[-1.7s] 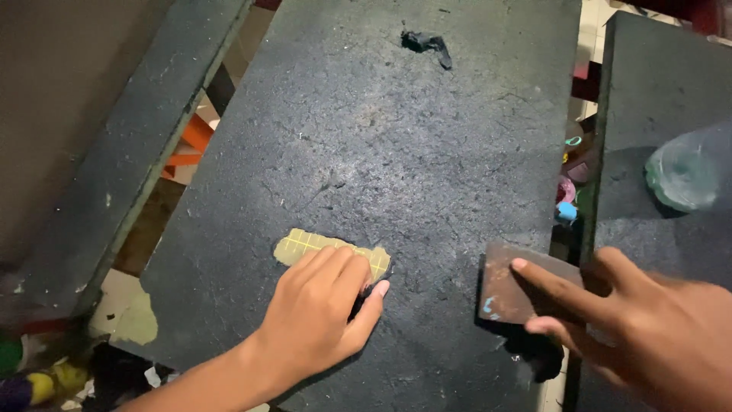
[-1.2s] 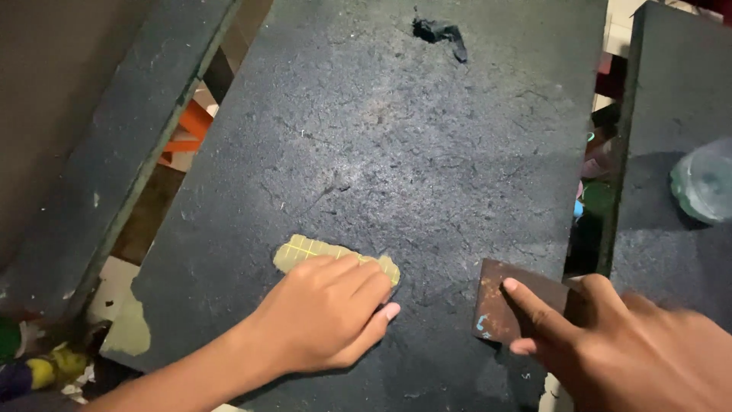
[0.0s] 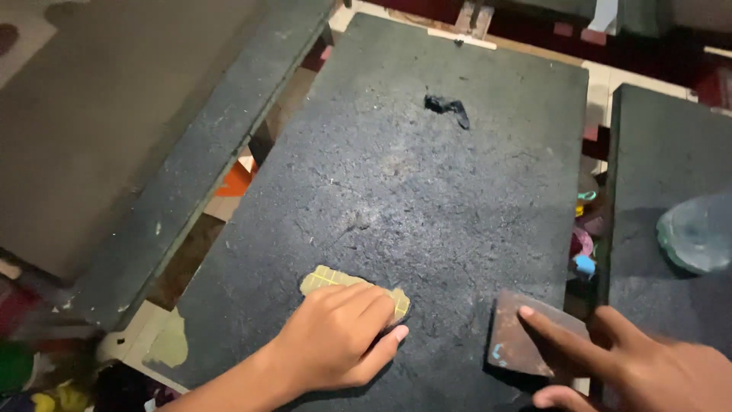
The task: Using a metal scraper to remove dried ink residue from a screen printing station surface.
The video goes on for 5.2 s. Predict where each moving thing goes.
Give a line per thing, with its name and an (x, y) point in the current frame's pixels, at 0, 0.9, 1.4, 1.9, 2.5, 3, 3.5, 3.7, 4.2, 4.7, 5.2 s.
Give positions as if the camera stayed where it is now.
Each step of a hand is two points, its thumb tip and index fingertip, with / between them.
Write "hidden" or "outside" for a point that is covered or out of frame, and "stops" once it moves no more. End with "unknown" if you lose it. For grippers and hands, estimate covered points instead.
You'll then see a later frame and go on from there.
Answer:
rusty metal scraper: (531, 340) (509, 375) (506, 380) (492, 366) (474, 349) (464, 341) (452, 351) (438, 352) (467, 291) (463, 302) (460, 304)
left hand: (402, 330)/(372, 331) (421, 308)/(397, 311) (410, 302)/(381, 320) (420, 309)/(374, 327) (379, 351)/(383, 312) (357, 328)/(362, 336) (321, 321)/(311, 321) (338, 315)/(328, 292) (382, 212)/(350, 223) (423, 147)/(389, 171) (465, 98)/(439, 116)
right hand: (536, 393)/(525, 308) (551, 407)/(511, 362) outside/(500, 356) outside/(486, 342) (498, 391)/(465, 327) (492, 373)/(462, 324) (480, 389)/(440, 322) (456, 380)/(426, 323) (489, 325)/(462, 255) (481, 328)/(465, 274) (477, 331)/(455, 271)

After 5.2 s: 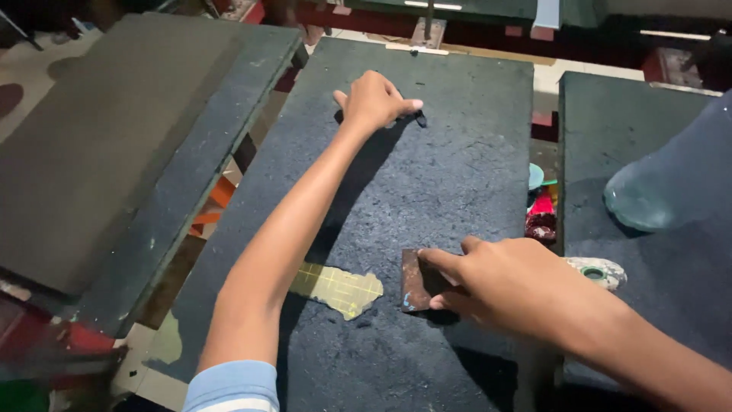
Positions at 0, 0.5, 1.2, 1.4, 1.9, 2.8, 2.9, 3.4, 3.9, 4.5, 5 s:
rusty metal scraper: (424, 280) (423, 281) (422, 280) (422, 281) (423, 282) (445, 282) (447, 282) (462, 317) (468, 349) (467, 345) (463, 335)
left hand: (422, 101)/(400, 119) (408, 92)/(388, 107) (426, 109)/(396, 102) (422, 105)/(399, 102) (411, 95)/(395, 102) (368, 274)/(365, 269) (372, 300)/(373, 282) (374, 300)/(384, 273) (376, 306)/(381, 281) (404, 397)/(412, 277) (395, 386)/(392, 263)
right hand: (440, 303)/(419, 252) (433, 302)/(417, 250) (434, 303)/(423, 254) (434, 303)/(422, 256) (433, 308)/(421, 252) (500, 286)/(451, 256) (489, 297)/(460, 259) (483, 336)/(471, 303) outside/(475, 333) outside/(463, 327) (502, 373)/(461, 322)

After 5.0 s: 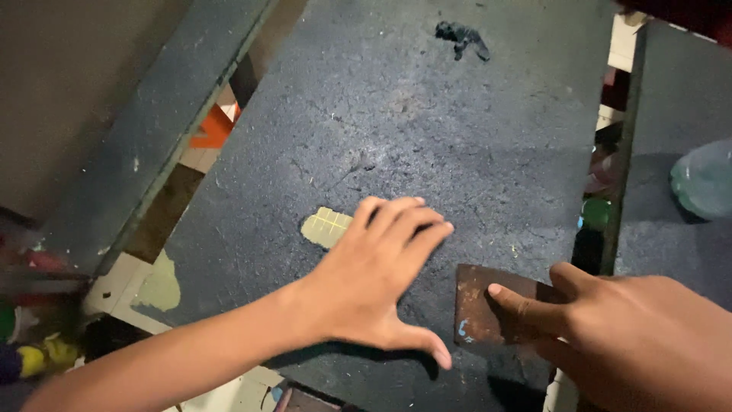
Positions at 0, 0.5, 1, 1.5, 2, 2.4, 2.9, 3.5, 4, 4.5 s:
rusty metal scraper: (494, 308) (522, 339) (522, 347) (517, 340) (522, 344) (527, 305) (528, 311) (525, 314) (518, 303) (510, 301)
left hand: (447, 370)/(444, 227) (419, 335)/(409, 190) stops
right hand: (536, 352)/(493, 294) outside/(518, 318) outside/(528, 329) outside/(517, 318) (565, 402)/(531, 318) (552, 360)/(532, 287) (556, 390)/(531, 294) (533, 397)/(530, 294) outside/(517, 286) (539, 386)/(510, 278)

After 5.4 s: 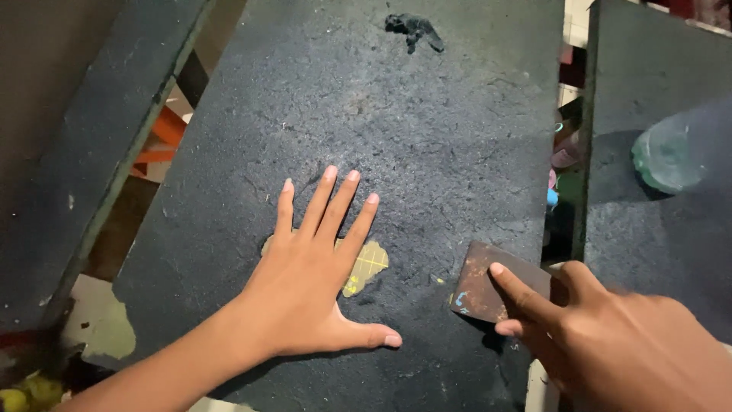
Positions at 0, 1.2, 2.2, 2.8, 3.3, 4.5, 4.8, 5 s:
rusty metal scraper: (494, 286) (498, 288) (492, 301) (530, 336) (485, 344) (482, 334) stops
left hand: (400, 346)/(374, 198) (403, 349)/(378, 196) (407, 347)/(379, 191) (406, 349)/(408, 201) (401, 216)/(459, 211) (390, 209)/(382, 192) (393, 217)/(388, 195) (393, 225)/(392, 198)
right hand: (531, 352)/(496, 271) (522, 342)/(498, 268) (515, 373)/(487, 283) (571, 380)/(530, 317) outside/(488, 318) (516, 407)/(487, 310) (512, 400)/(484, 310) (514, 402)/(484, 316)

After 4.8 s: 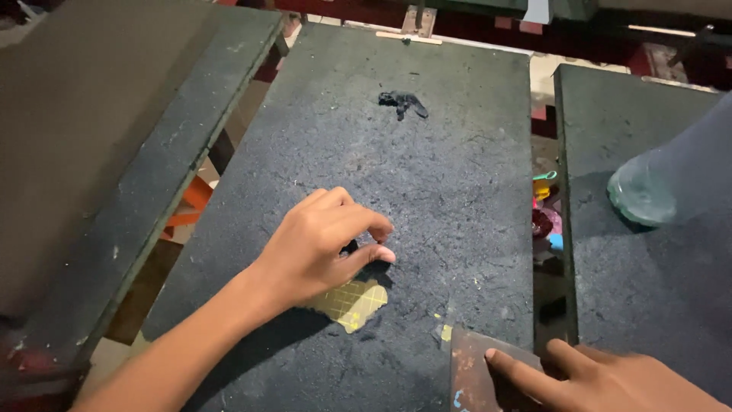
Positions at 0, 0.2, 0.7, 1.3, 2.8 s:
left hand: (389, 255)/(383, 236) (390, 263)/(387, 238) (391, 259)/(386, 240) (414, 305)/(391, 294) (410, 298)/(403, 322)

